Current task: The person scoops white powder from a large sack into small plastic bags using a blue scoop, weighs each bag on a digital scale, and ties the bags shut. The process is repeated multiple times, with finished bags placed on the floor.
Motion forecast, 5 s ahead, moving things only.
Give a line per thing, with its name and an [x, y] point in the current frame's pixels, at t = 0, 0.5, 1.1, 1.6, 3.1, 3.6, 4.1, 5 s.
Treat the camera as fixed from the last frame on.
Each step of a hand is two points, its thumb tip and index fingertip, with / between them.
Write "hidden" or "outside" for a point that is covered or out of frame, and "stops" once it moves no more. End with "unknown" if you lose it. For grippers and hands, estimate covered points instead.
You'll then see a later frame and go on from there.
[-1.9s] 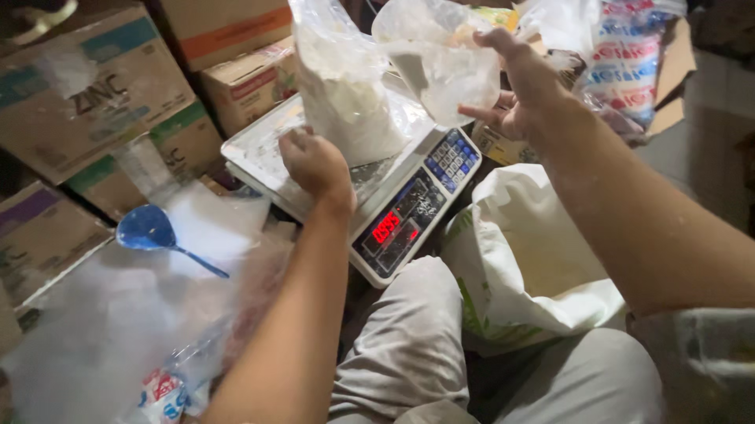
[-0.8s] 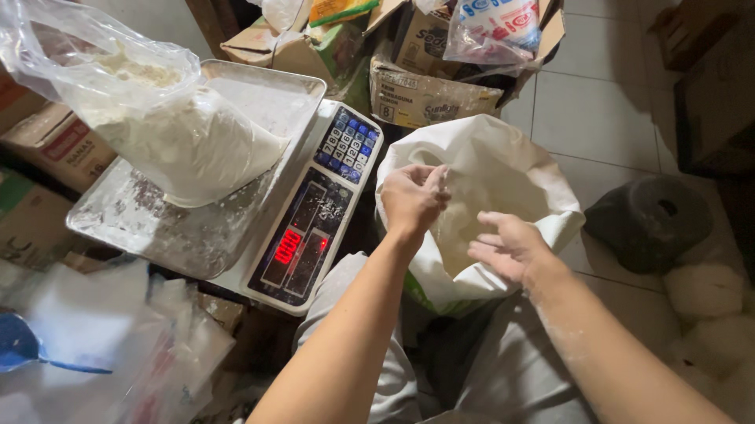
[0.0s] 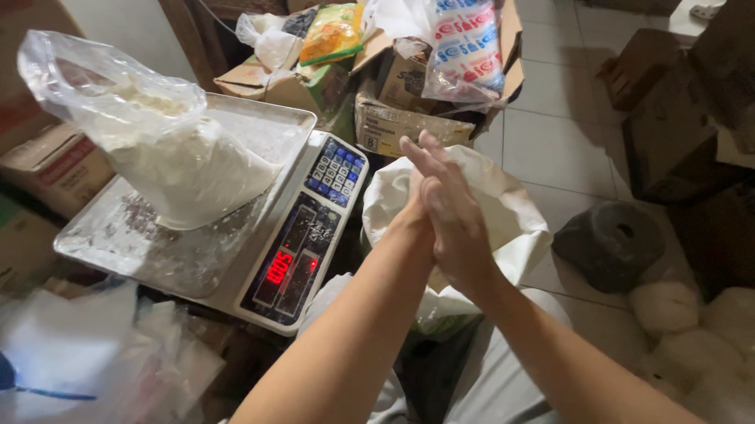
clear plastic bag of white powder: [171, 153] [171, 153] [208, 167] [222, 147] [161, 177] [185, 193] [199, 200] [213, 204]
left hand: [431, 139]/[469, 151] [307, 72]/[296, 64] [84, 62]/[39, 83] [120, 50]/[131, 69] outside [151, 160]/[126, 162] [136, 111]/[125, 49] [165, 130]/[207, 156]
right hand: [435, 186]/[412, 150] [376, 175]/[407, 138] [235, 90]/[258, 109] [217, 91]/[215, 102] [219, 21]/[218, 16] [155, 181]/[159, 134] [142, 138]/[133, 121] [102, 39]/[125, 16]

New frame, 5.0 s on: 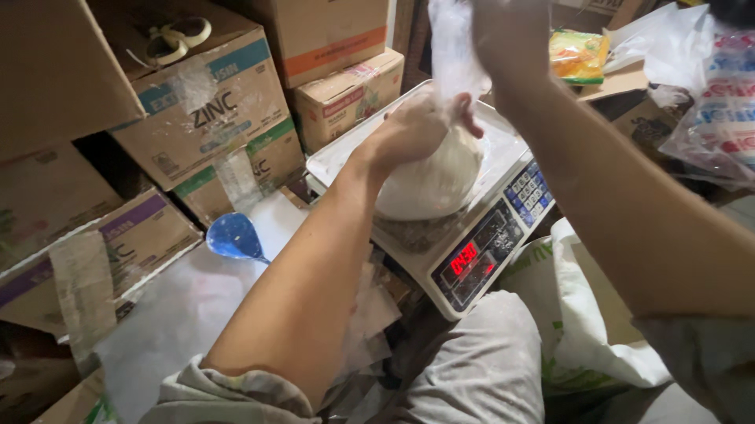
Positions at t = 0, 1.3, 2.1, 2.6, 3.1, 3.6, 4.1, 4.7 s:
clear plastic bag of white powder: [434, 171] [415, 184] [410, 184] [546, 177] [688, 129] [562, 190] [520, 301] [529, 356]
left hand: [457, 99]/[464, 130] [429, 149]/[432, 136] [434, 140]/[449, 142] [532, 47]/[532, 56] [563, 37]/[568, 56] [581, 84]/[589, 74] [533, 216]/[537, 220] [531, 269]/[524, 256]
right hand: [464, 17]/[482, 3] [457, 162]/[490, 142] [470, 139]/[453, 156] [491, 148]/[479, 137] [559, 78]/[545, 88] [590, 103]/[577, 160] [557, 234]/[551, 237] [537, 239]/[538, 277]

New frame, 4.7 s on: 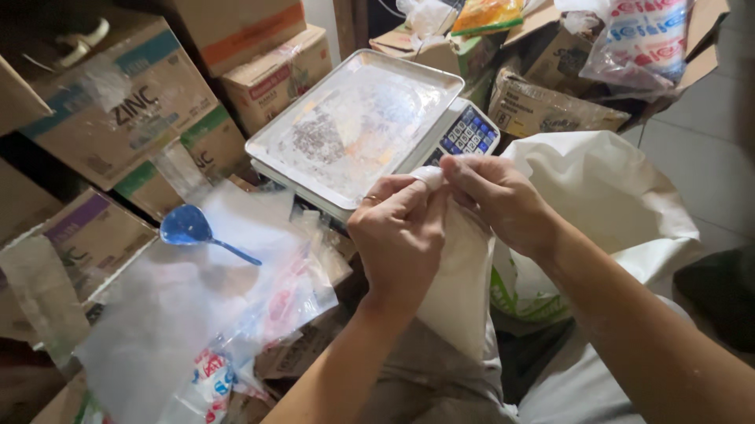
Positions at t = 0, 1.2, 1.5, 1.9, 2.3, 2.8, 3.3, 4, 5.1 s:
clear plastic bag of white powder: [458, 271] [456, 287] [447, 270] [444, 277] [442, 274] [443, 270] [458, 268] [439, 265] [454, 276]
left hand: [440, 189]/[433, 179] [432, 212]/[433, 183] [423, 216]/[433, 192] [417, 196]/[364, 180] [406, 195]/[374, 176] [410, 203]/[380, 176] [437, 216]/[435, 201] [435, 205]/[434, 202] [436, 176]/[437, 149]
right hand: [452, 163]/[462, 199] [436, 204]/[433, 185] [442, 205]/[436, 191] [437, 197]/[435, 185] [431, 194]/[481, 166] [449, 212]/[455, 170] [472, 206]/[459, 156] [452, 209]/[433, 180] [449, 186]/[453, 180]

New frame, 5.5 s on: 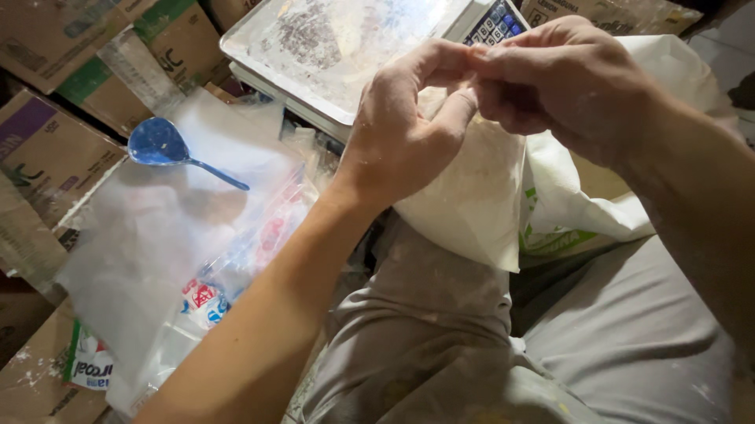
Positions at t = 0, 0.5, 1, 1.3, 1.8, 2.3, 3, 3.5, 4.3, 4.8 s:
clear plastic bag of white powder: [472, 194] [471, 197] [472, 191] [459, 174] [454, 188] [460, 193] [466, 196] [461, 190] [458, 183] [471, 202]
left hand: [470, 83]/[480, 55] [483, 65]/[495, 95] [468, 72]/[477, 114] [480, 64]/[481, 70] [484, 48]/[473, 48] [461, 97]/[470, 75] [479, 61]/[494, 82] [469, 58]/[475, 85] [503, 111]/[502, 128] [450, 73]/[472, 96]
right hand: [486, 50]/[489, 93] [491, 41]/[489, 88] [501, 21]/[535, 61] outside/[521, 33] [474, 94]/[487, 98] [478, 67]/[491, 115] [498, 50]/[530, 78] [531, 41]/[512, 26] [435, 53]/[435, 73] [427, 113]/[446, 68]

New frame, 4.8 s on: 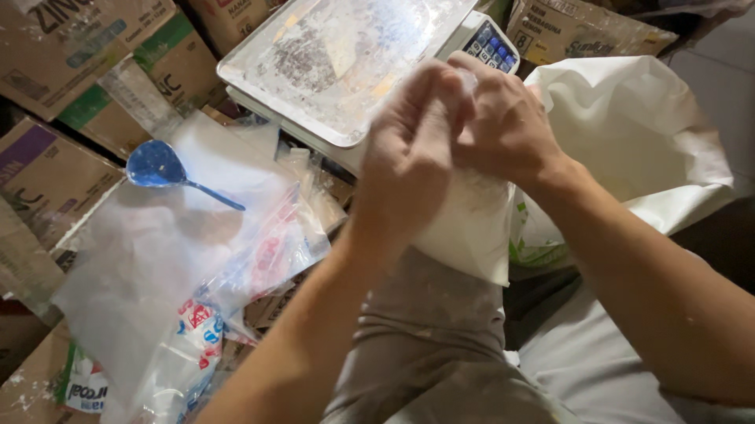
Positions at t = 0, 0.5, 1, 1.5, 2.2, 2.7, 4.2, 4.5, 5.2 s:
clear plastic bag of white powder: [466, 212] [440, 196] stops
blue plastic scoop: [165, 168] [165, 168] [165, 168] [165, 168] [30, 224] hidden [161, 175] stops
empty clear plastic bag: hidden hidden hidden hidden hidden [240, 256] hidden [286, 66] [270, 123]
large translucent plastic sheets: [156, 253] [156, 253] [156, 253] [156, 253] outside [13, 275] [70, 289] stops
left hand: [450, 89]/[471, 111] [333, 167]/[338, 149] [254, 219]/[219, 197] [270, 263]/[199, 207] [121, 249]/[128, 212] [25, 259]/[23, 246] [238, 140]/[282, 149] [250, 139]/[264, 135] [274, 93]/[272, 120]
right hand: [425, 126]/[444, 81] [400, 138]/[454, 21] [261, 235]/[250, 186] [272, 239]/[294, 189] [272, 245]/[294, 215] [274, 227]/[266, 239] unknown

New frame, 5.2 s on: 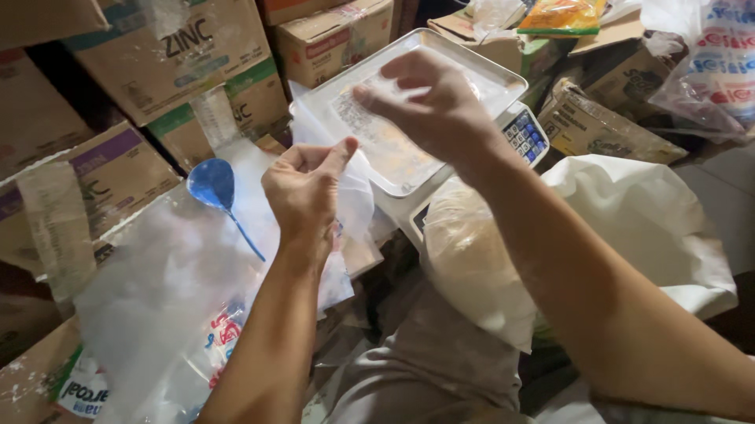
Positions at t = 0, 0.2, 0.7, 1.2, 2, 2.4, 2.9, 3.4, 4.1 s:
empty clear plastic bag: [336, 165] [359, 172] [370, 163] [369, 176] [388, 150] [400, 137] [405, 148] [395, 143] [413, 171]
left hand: [347, 141]/[338, 162] [385, 146]/[369, 164] [400, 186]/[376, 197] [410, 203]/[371, 206] [350, 158]/[360, 159] [361, 128]/[364, 130] [370, 107]/[368, 133] [365, 135]/[370, 123] [395, 173]/[396, 146]
right hand: [365, 99]/[393, 77] [356, 125]/[381, 118] [383, 149]/[393, 171] [385, 156]/[387, 176] [426, 129]/[414, 137] [448, 126]/[440, 131] [469, 116]/[449, 113] [418, 154]/[411, 135] [461, 219]/[472, 153]

